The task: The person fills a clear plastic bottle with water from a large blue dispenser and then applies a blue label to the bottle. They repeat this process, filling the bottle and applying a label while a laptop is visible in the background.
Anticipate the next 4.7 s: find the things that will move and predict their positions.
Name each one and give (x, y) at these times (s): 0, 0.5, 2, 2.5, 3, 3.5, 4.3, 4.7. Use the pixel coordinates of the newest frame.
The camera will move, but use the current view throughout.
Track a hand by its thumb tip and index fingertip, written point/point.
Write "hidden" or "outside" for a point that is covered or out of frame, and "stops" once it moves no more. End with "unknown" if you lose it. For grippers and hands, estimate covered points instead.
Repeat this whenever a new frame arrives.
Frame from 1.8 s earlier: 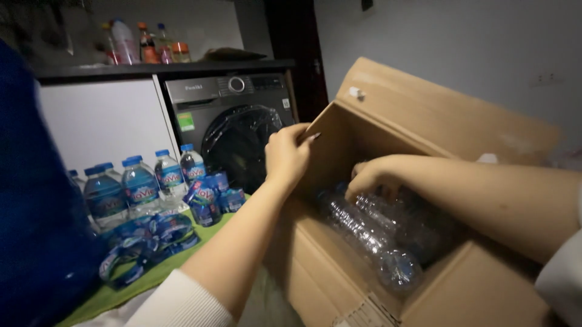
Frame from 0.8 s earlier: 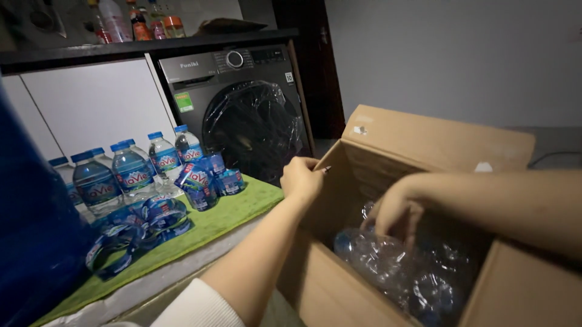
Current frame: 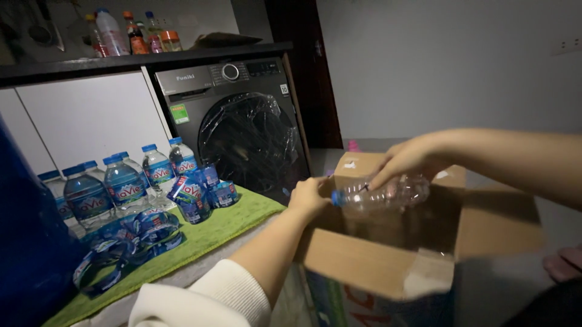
cardboard box: (396, 250) outside stops
clear plastic bottle: (384, 193) (342, 169) outside outside outside (128, 303) (125, 326) outside
blue bottle cap: (336, 197) (302, 147) hidden (14, 288) hidden hidden hidden hidden
left hand: (330, 199)/(330, 181) (302, 164)/(307, 167) outside outside/(37, 259) (29, 237)/(46, 240) (159, 263)/(144, 276) (151, 265)/(158, 253) (138, 267)/(146, 245)
right hand: (367, 188)/(379, 184) (328, 162)/(346, 158) outside outside outside/(101, 322) (114, 294)/(112, 287) (115, 315)/(113, 307) (115, 315)/(120, 290)

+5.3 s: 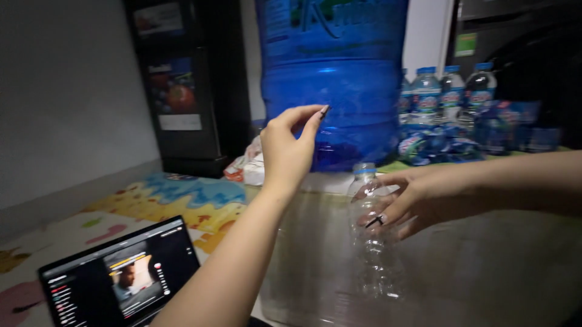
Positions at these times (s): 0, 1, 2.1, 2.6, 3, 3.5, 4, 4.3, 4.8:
clear plastic bottle: (375, 234) (313, 223) stops
left hand: (321, 112)/(326, 106) (321, 134)/(320, 135) (323, 130)/(318, 134) (323, 130)/(317, 134) (319, 130)/(314, 135) (319, 129)/(314, 134) (321, 125)/(316, 127) stops
right hand: (379, 226)/(354, 196) (309, 207)/(306, 179) (313, 205)/(305, 187) (312, 205)/(304, 190) (313, 205)/(304, 189) (313, 204)/(304, 189) stops

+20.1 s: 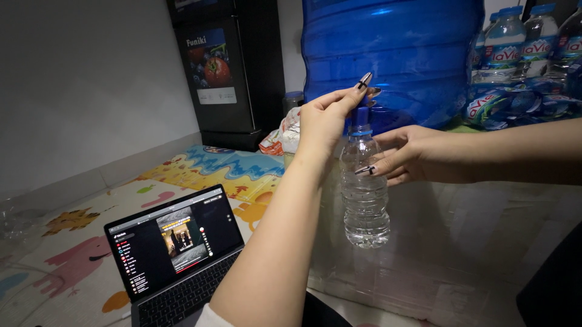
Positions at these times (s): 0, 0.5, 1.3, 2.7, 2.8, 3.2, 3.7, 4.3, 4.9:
right hand: (363, 176)/(359, 140) (361, 178)/(352, 143) (364, 176)/(350, 146) stops

